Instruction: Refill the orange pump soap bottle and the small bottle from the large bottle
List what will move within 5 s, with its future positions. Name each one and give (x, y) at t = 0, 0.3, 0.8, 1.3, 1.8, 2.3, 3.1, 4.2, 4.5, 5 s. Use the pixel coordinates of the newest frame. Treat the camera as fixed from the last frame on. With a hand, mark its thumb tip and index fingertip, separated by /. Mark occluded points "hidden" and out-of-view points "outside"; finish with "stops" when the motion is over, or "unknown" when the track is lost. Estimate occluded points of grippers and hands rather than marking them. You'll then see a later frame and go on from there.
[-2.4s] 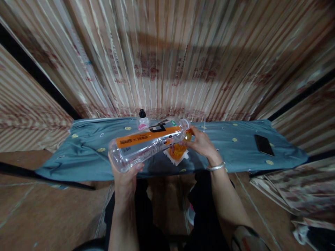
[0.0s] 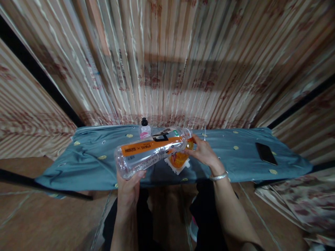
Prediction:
left hand: (145, 168)/(131, 150) (145, 169)/(135, 155) (145, 169)/(134, 155) (146, 169)/(135, 156) (147, 168)/(136, 156) (147, 169)/(137, 157) (146, 169)/(132, 149) stops

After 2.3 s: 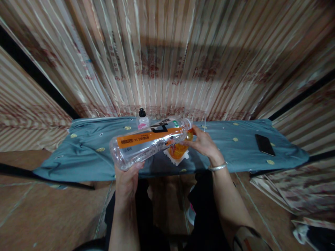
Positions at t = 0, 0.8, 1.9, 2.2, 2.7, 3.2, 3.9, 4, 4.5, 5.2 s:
left hand: (144, 160)/(134, 149) (144, 160)/(129, 140) (144, 160)/(130, 143) (144, 160)/(131, 143) (144, 160)/(130, 141) (144, 160)/(128, 139) (144, 161)/(130, 141) (144, 160)/(130, 143) (144, 161)/(129, 141) (145, 161)/(132, 143)

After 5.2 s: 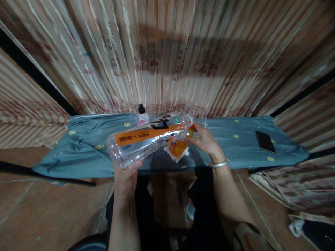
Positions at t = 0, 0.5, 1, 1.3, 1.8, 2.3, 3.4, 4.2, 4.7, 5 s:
left hand: (144, 158)/(130, 140) (144, 158)/(128, 137) (144, 158)/(131, 141) (144, 158)/(131, 141) (144, 157)/(126, 135) (144, 158)/(129, 138) (144, 158)/(125, 134) stops

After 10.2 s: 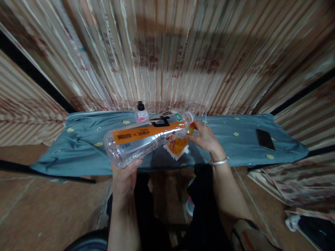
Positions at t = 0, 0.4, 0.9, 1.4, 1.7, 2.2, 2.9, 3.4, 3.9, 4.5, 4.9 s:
left hand: (144, 156)/(126, 133) (144, 156)/(125, 133) (143, 155)/(124, 133) (144, 156)/(125, 133) (143, 156)/(125, 134) (143, 156)/(124, 133) (144, 156)/(130, 139) (144, 156)/(127, 135) (144, 156)/(130, 140) (143, 156)/(132, 145) (143, 156)/(132, 143)

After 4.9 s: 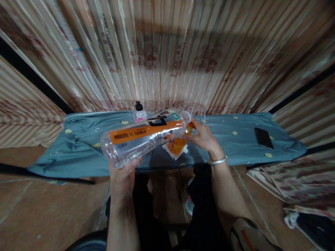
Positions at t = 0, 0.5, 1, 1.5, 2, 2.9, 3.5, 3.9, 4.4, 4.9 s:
left hand: (141, 156)/(129, 143) (141, 156)/(128, 143) (138, 155)/(130, 147) (134, 152)/(129, 147) (131, 152)/(127, 142) (132, 151)/(127, 144) (132, 152)/(126, 144) (134, 152)/(126, 146) stops

